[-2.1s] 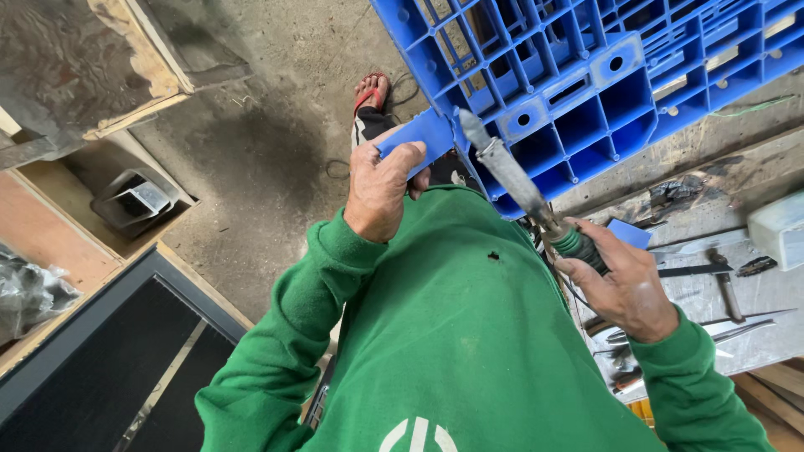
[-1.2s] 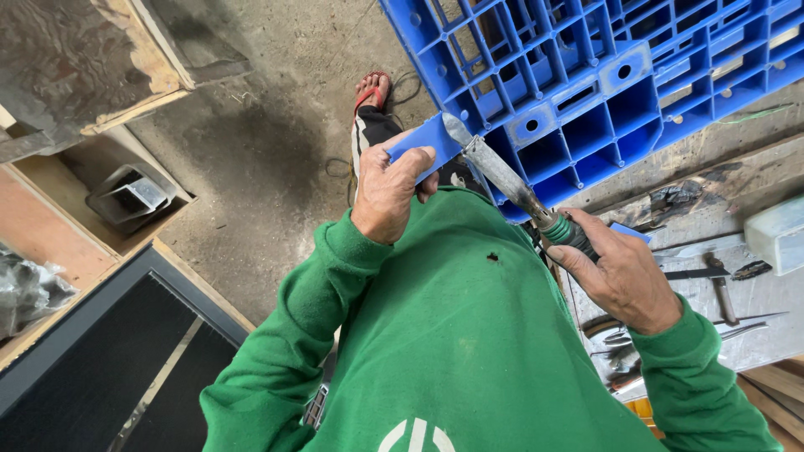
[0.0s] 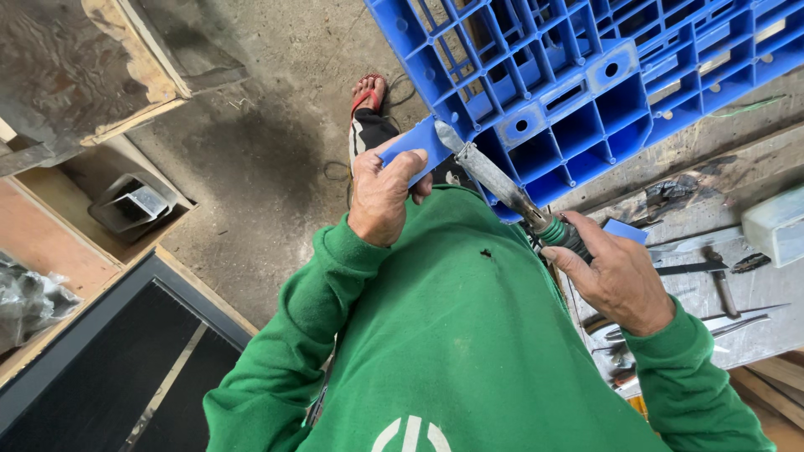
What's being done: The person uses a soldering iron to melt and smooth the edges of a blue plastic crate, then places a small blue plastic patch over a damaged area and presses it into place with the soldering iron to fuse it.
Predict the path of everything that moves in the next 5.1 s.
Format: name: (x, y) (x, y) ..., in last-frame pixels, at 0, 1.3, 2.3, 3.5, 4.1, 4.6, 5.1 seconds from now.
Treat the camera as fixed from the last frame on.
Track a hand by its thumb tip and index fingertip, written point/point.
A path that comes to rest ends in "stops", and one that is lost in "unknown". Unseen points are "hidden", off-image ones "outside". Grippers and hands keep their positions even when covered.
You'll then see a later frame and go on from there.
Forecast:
left hand: (418, 155)/(433, 157) (409, 162)/(421, 168) (411, 161)/(423, 169) (416, 166)/(427, 172) (418, 164)/(429, 172) (418, 160)/(431, 167) (422, 161)/(435, 144)
right hand: (547, 253)/(559, 216) (554, 233)/(559, 192) (551, 248)/(569, 201) (561, 240)/(569, 198) (562, 248)/(571, 206) (552, 256)/(564, 219) (550, 265)/(557, 235)

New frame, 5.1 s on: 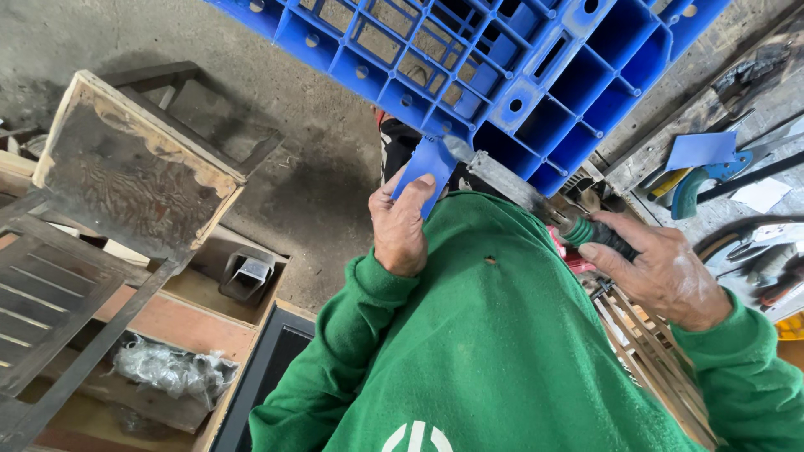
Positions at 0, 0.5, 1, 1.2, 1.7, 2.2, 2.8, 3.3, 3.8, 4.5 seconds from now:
soldering iron with green handle: (540, 206) (543, 210) (545, 208) (545, 209) (552, 214) (551, 221) (551, 223) (552, 224) (555, 232) (561, 229)
small blue plastic strip: (425, 175) (428, 174) (429, 173) (429, 173) (431, 174) (433, 174) (435, 174) (436, 172) stops
left hand: (427, 178)/(438, 159) (433, 178)/(440, 157) (432, 179)/(440, 158) (432, 179)/(440, 158) (434, 181)/(443, 162) (437, 181)/(447, 166) (439, 180)/(449, 160) (439, 181)/(449, 160) (442, 177)/(452, 158) (445, 179)/(454, 158)
right hand: (585, 255)/(590, 221) (588, 263)/(597, 227) (585, 265)/(598, 223) (587, 262)/(598, 226) (588, 269)/(595, 235) (586, 281)/(600, 240) (585, 289)/(597, 241) (583, 279)/(598, 246) (587, 283)/(598, 256) (595, 281)/(610, 259)

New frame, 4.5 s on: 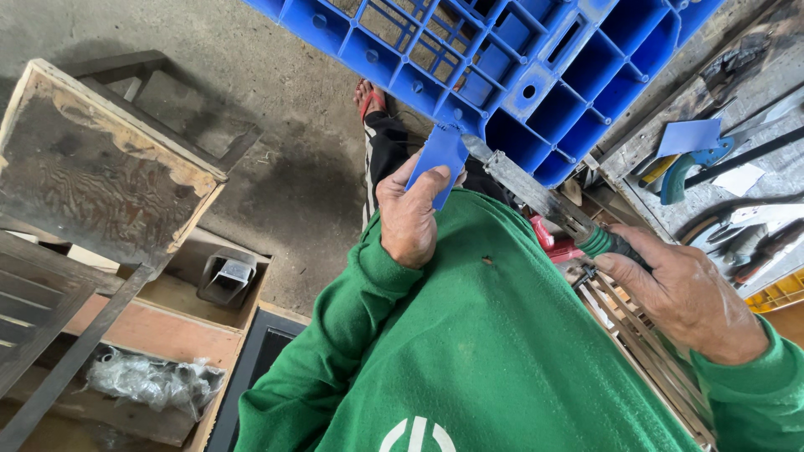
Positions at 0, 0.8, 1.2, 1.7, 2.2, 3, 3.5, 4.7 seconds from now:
soldering iron with green handle: (559, 212) (573, 213) (564, 216) (565, 219) (564, 217) (562, 226) (575, 222) (600, 196)
small blue plastic strip: (437, 164) (441, 161) (441, 161) (443, 161) (447, 159) (446, 157) (453, 163) (458, 155)
left hand: (441, 171)/(448, 149) (447, 170)/(455, 149) (448, 169)/(457, 148) (449, 170)/(458, 148) (452, 165)/(463, 149) (451, 163)/(462, 144) (458, 168)/(467, 148) (461, 164)/(466, 140)
right hand: (598, 261)/(609, 238) (617, 266)/(617, 246) (603, 266)/(608, 246) (596, 274)/(616, 240) (597, 275)/(616, 238) (589, 283)/(612, 246) (607, 277)/(630, 240) (654, 247)/(648, 205)

